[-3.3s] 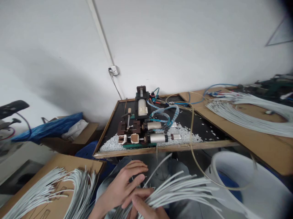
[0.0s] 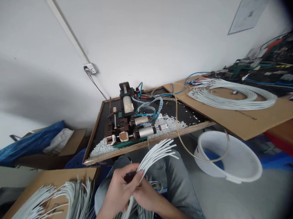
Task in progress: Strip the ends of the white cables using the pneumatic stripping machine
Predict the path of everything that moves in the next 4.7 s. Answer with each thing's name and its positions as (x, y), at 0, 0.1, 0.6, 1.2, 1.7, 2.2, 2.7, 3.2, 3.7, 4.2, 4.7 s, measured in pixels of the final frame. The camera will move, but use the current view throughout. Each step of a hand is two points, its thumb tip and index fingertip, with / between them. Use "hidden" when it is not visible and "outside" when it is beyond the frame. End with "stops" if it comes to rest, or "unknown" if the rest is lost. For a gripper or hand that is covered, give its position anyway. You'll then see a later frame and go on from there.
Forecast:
bundle of white cables: (143, 167) (138, 174) (140, 180) (143, 179) (144, 179) (144, 179) (146, 179) (144, 181) (147, 181) (149, 180) (146, 182)
white cable: hidden hidden (122, 161) (112, 157) (115, 156) (116, 156) (115, 155) (115, 154) hidden hidden hidden
left hand: (142, 172)/(144, 169) (137, 167)/(140, 167) (123, 157)/(129, 158) (116, 150)/(118, 153) (118, 150)/(121, 155) (118, 150)/(121, 154) (116, 151)/(119, 155) (115, 151)/(118, 155) (128, 166)/(131, 164) (122, 154)/(125, 159) (120, 152)/(122, 159)
right hand: (125, 189)/(122, 198) (121, 186)/(117, 188) (128, 179)/(123, 184) (132, 178)/(128, 184) (132, 177)/(129, 184) (131, 178)/(129, 185) (133, 177)/(127, 193) (130, 177)/(122, 200) unknown

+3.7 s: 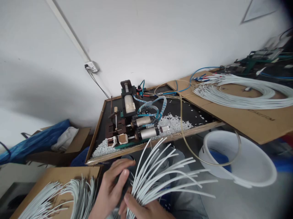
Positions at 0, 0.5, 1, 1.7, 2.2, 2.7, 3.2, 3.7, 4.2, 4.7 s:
bundle of white cables: (148, 187) (151, 185) (148, 188) (147, 189) (144, 202) (146, 191) (147, 189) (146, 190) stops
white cable: hidden hidden hidden hidden hidden (126, 167) (117, 167) stops
left hand: (128, 171)/(132, 169) (123, 157)/(126, 162) (120, 154)/(123, 161) (118, 154)/(122, 151) (132, 180)/(137, 175) (125, 162)/(132, 166) (119, 154)/(120, 168) (121, 156)/(122, 169) stops

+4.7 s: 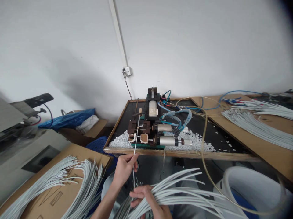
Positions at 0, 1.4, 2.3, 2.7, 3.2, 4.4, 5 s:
left hand: (139, 153)/(138, 165) (154, 181)/(155, 196) (137, 150)/(138, 156) (136, 149)/(137, 156) (136, 151)/(136, 159) (134, 155)/(136, 160) (133, 155)/(136, 160)
right hand: (147, 183)/(135, 190) (140, 193)/(132, 210) (145, 180)/(133, 186) (146, 181)/(134, 188) (147, 182)/(133, 190) (143, 186)/(130, 198) (142, 187)/(130, 200)

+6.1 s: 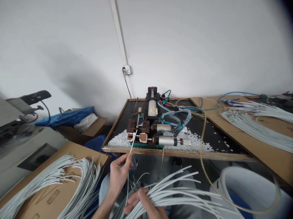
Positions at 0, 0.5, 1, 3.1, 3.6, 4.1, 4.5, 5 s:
bundle of white cables: (155, 196) (157, 194) (157, 194) hidden (157, 192) (156, 192) (160, 192) (160, 189)
white cable: hidden hidden hidden hidden hidden (147, 171) (133, 161) (133, 155)
left hand: (132, 154)/(133, 162) (134, 151)/(136, 160) (133, 151)/(134, 162) (148, 168)/(152, 173) (156, 180)/(158, 187) (149, 165)/(152, 175) (137, 150)/(137, 158) (136, 143)/(138, 148)
right hand: (141, 186)/(128, 201) (144, 183)/(132, 197) (145, 183)/(132, 197) unknown

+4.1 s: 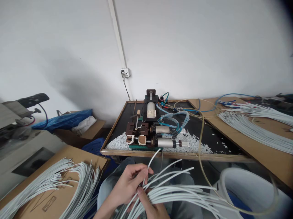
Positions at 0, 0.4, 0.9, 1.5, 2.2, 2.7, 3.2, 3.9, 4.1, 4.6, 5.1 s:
bundle of white cables: (156, 195) (159, 195) (160, 193) (160, 193) (161, 193) (160, 195) (161, 194) (160, 194) (159, 196) (160, 197) (160, 200)
white cable: (146, 173) (132, 164) (133, 158) (133, 158) (131, 155) hidden hidden hidden hidden hidden hidden
white cable: hidden hidden hidden hidden hidden hidden hidden hidden hidden (138, 166) (132, 161)
left hand: (148, 168)/(151, 178) (136, 153)/(137, 161) (135, 146)/(137, 150) (135, 146)/(137, 151) (134, 148)/(134, 157) (135, 148)/(133, 136) (135, 142)/(134, 133) (137, 144)/(137, 136) (149, 163)/(151, 164) (141, 161)/(143, 171) (135, 158)/(137, 161)
right hand: (139, 189)/(134, 193) (144, 182)/(132, 181) (147, 178)/(135, 177) (147, 177)/(135, 180) (148, 179)/(135, 184) (148, 180)/(134, 184) (149, 179)/(135, 184) (148, 178)/(135, 184) (145, 180)/(134, 191) (147, 183)/(134, 185) (147, 186)/(132, 188)

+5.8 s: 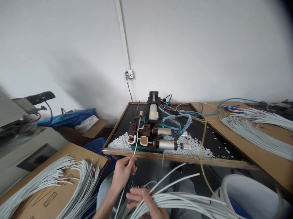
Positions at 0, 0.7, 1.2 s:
left hand: (136, 156)/(137, 161) (135, 156)/(138, 157) (147, 175)/(155, 174)

